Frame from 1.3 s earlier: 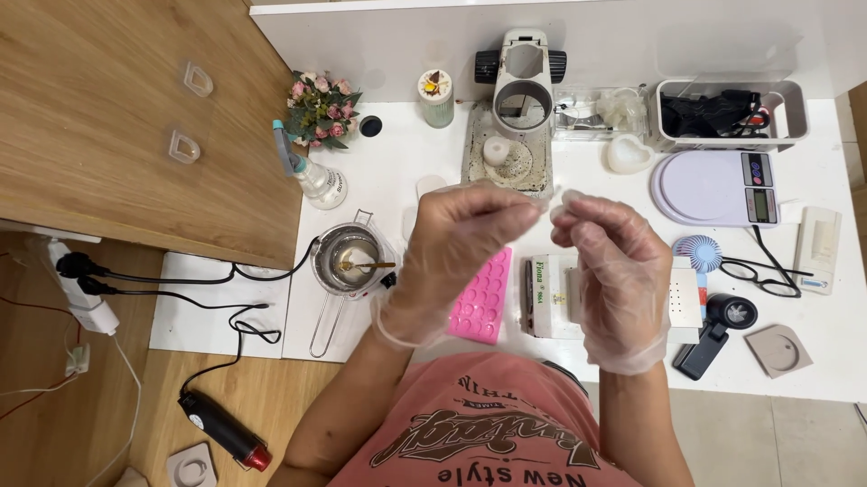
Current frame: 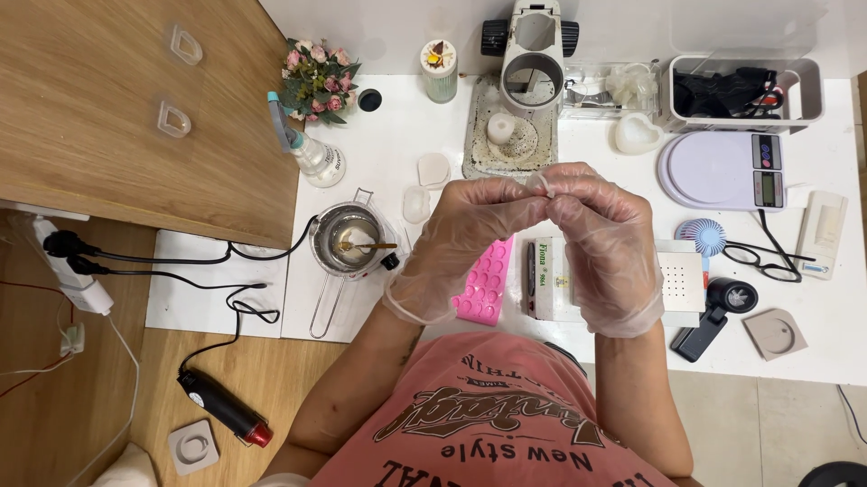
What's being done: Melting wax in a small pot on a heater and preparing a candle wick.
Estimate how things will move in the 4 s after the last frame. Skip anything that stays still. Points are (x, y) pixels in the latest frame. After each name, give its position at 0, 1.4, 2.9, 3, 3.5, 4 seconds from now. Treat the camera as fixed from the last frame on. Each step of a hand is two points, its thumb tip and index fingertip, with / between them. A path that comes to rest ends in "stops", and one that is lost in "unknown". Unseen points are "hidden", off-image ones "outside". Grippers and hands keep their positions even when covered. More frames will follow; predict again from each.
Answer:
white candle wick: (545, 187) (654, 237) (326, 224) (314, 233) (303, 235) (307, 230)
left hand: (537, 203)/(547, 199) (426, 257)/(430, 266) (330, 238)/(316, 235) (319, 240)/(305, 241) (307, 245)/(307, 243) (308, 240)/(304, 246)
right hand: (560, 208)/(547, 194) (718, 174)/(658, 267) (365, 193)/(355, 208) (351, 210)/(345, 197) (324, 243)/(308, 234) (323, 234)/(321, 233)

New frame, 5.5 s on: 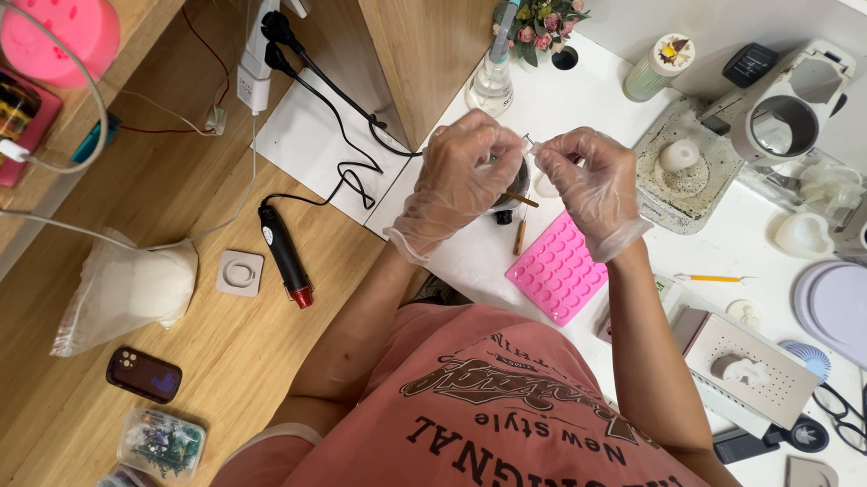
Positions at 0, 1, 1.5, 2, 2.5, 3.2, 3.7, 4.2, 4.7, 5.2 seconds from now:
white candle wick: (530, 145) (532, 151) (532, 153) (536, 149) (536, 150) (539, 153) (537, 153) (533, 160) stops
left hand: (521, 155)/(514, 152) (525, 159)/(516, 158) (537, 165)/(527, 149) (532, 161)/(522, 158) (527, 157)/(516, 155) (533, 161)/(527, 158) (529, 159)/(523, 158) (529, 170)/(535, 153) (529, 170)/(526, 166) (527, 168)/(520, 167)
right hand: (538, 159)/(543, 157) (546, 160)/(550, 161) (544, 163)/(547, 160) (544, 160)/(547, 156) (550, 156)/(556, 156) (552, 162)/(554, 156) (555, 157)/(559, 160) (556, 168)/(549, 169) stops

